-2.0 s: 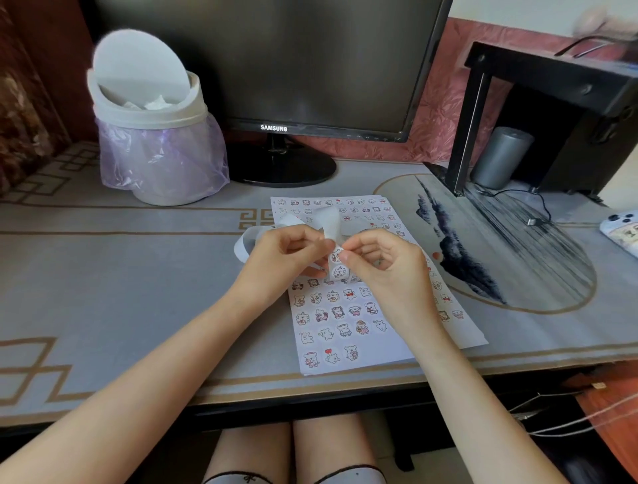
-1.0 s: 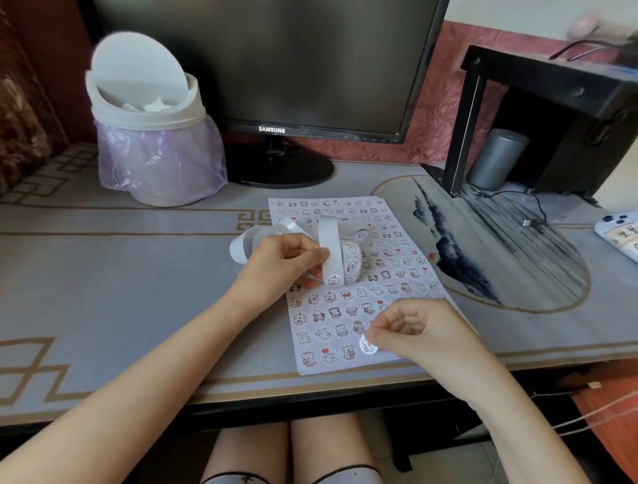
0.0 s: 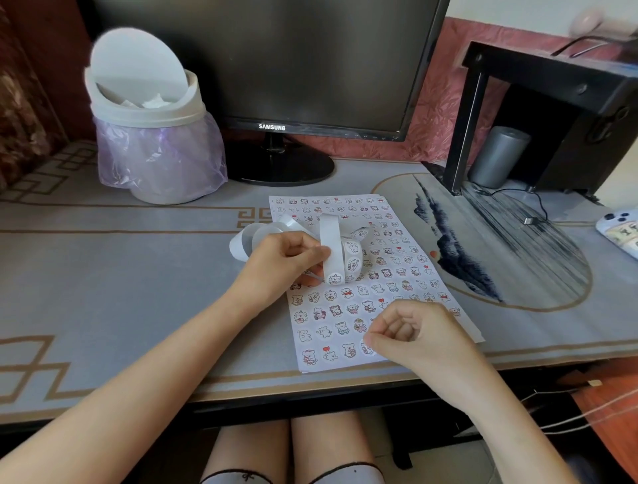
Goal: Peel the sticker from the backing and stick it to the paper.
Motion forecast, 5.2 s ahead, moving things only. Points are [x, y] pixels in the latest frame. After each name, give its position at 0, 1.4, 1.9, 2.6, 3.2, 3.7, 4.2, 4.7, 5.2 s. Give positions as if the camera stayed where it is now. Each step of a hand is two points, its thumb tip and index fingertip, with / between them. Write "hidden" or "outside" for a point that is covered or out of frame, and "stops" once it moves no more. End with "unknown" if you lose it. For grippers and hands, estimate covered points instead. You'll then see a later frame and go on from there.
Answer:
white sticker backing strip: [331, 245] [331, 244] [326, 235] [330, 230] [338, 235] [336, 241] stops
small cartoon sticker: [335, 277] [335, 279] [333, 265] [339, 257] [339, 265] [369, 295] [388, 341] stops
left hand: [327, 250]/[327, 260] [327, 249]/[327, 261] [322, 234]/[323, 249] [334, 247]/[334, 254] [335, 252]/[334, 261] [332, 255]/[330, 264] stops
right hand: [361, 338]/[367, 340] [362, 350]/[370, 325] [345, 272]/[351, 268] [343, 254]/[343, 245] [344, 263]/[344, 259] [367, 295]/[373, 292] [379, 338]/[388, 336] [378, 337]/[382, 329] [377, 337]/[388, 339]

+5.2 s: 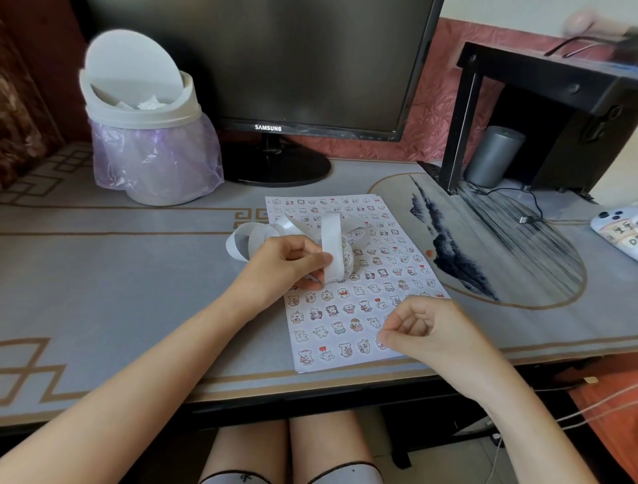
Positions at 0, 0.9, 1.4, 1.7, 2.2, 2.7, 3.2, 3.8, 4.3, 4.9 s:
small cartoon sticker: hidden hidden hidden [332, 268] [339, 262] [341, 264] [339, 269] [404, 330] [402, 338] [401, 337]
left hand: [328, 257]/[325, 265] [328, 258]/[326, 266] [328, 253]/[327, 262] [322, 241]/[322, 252] [330, 243]/[331, 253] [332, 254]/[336, 261] [332, 253]/[333, 265] stops
right hand: [373, 337]/[384, 338] [378, 326]/[387, 316] [383, 330]/[384, 320] [349, 278]/[352, 274] [338, 266]/[343, 255] [341, 264]/[343, 253] [340, 270]/[344, 268] [400, 324]/[403, 325] [395, 334]/[399, 333] [395, 332]/[400, 334]

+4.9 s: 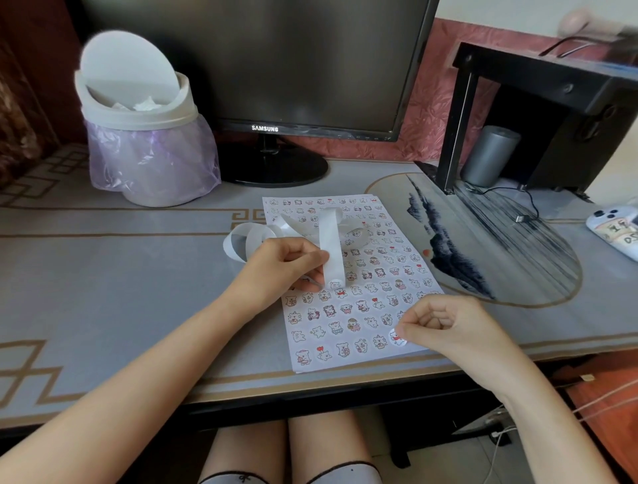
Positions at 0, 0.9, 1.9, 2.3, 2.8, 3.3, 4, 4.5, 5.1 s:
white sticker backing strip: [330, 245] [330, 245] [330, 245] [330, 245] [326, 236] [333, 232] [336, 232] [333, 233] [331, 239]
small cartoon sticker: [336, 284] [335, 285] [335, 285] [335, 285] [333, 270] [340, 264] [340, 265] [339, 266] [353, 272]
left hand: [326, 254]/[326, 267] [326, 256]/[327, 269] [325, 256]/[325, 270] [325, 255]/[325, 269] [320, 238]/[324, 253] [332, 251]/[334, 256] [331, 256]/[338, 259] [330, 255]/[332, 262] [328, 253]/[328, 264]
right hand: [392, 332]/[397, 333] [383, 328]/[399, 315] [397, 331]/[401, 316] [382, 323]/[395, 316] [337, 271]/[344, 258] [340, 261]/[344, 252] [341, 261]/[345, 259] [342, 263]/[345, 264] [349, 269]/[351, 271]

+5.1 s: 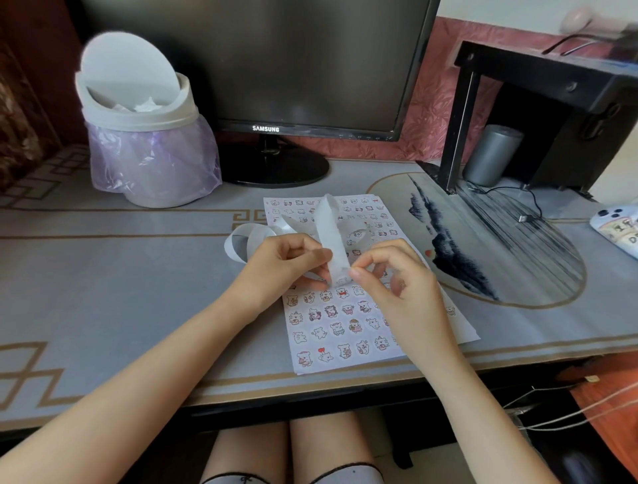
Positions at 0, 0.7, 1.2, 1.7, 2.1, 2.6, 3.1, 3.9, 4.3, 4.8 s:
small cartoon sticker: [355, 273] [417, 329] [421, 334] [417, 335] stops
right hand: [351, 270]/[353, 272] [409, 321]/[414, 323] [414, 329]/[418, 327] [407, 330]/[414, 327] [405, 329]/[414, 329] [402, 332]/[414, 332] [407, 326]/[416, 315] [395, 329]/[411, 312] [406, 323]/[414, 316] [364, 274]/[369, 267]

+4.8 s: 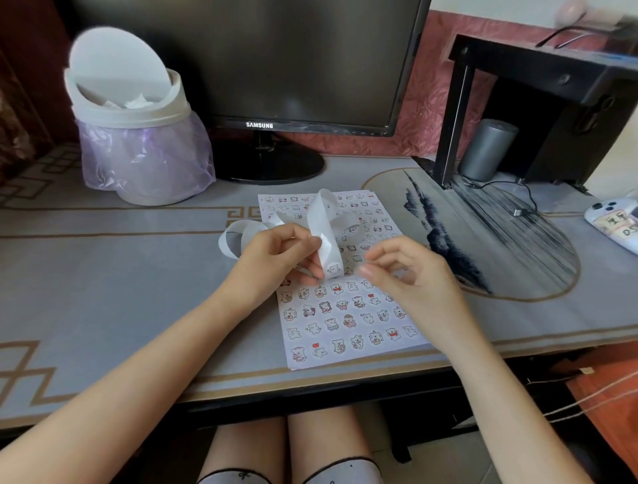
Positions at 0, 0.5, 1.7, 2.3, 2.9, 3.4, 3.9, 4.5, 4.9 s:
small cartoon sticker: [334, 270] [336, 260] [334, 265] [350, 273] [426, 322] stops
left hand: [317, 241]/[319, 252] [324, 240]/[331, 252] [328, 252]/[329, 263] [327, 253]/[326, 264] [326, 259]/[326, 269] stops
right hand: [358, 269]/[362, 262] [336, 258]/[340, 249] [334, 262]/[339, 261] [349, 273]/[355, 272] [418, 317]/[423, 316] [421, 321]/[425, 319] [416, 326]/[424, 319] [412, 314]/[425, 306] [413, 310]/[426, 306]

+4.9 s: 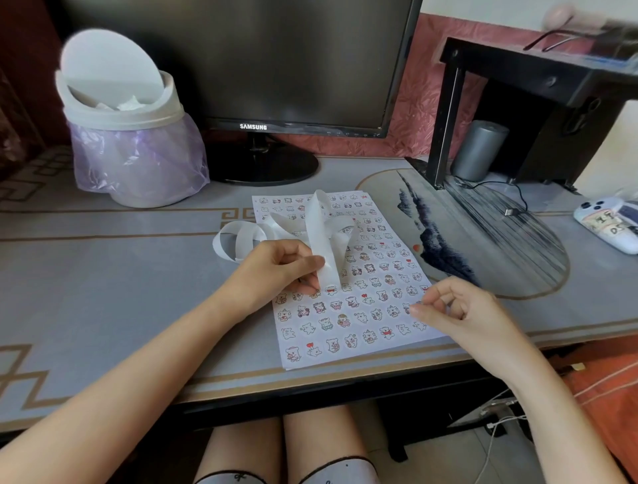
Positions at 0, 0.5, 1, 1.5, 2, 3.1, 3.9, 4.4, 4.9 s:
small cartoon sticker: [330, 287] [330, 287] [330, 285] [327, 268] [335, 264] [383, 290] [437, 322] stops
left hand: [321, 260]/[321, 272] [321, 259]/[320, 271] [320, 256]/[320, 268] [313, 236]/[315, 250] [325, 254]/[329, 259] [323, 259]/[323, 270] stops
right hand: [406, 308]/[419, 304] [407, 314]/[418, 309] [418, 298]/[420, 295] [327, 269]/[331, 260] [334, 265]/[337, 256] [381, 288]/[387, 285] [429, 317]/[433, 316] [426, 318]/[434, 317] [428, 317]/[439, 306]

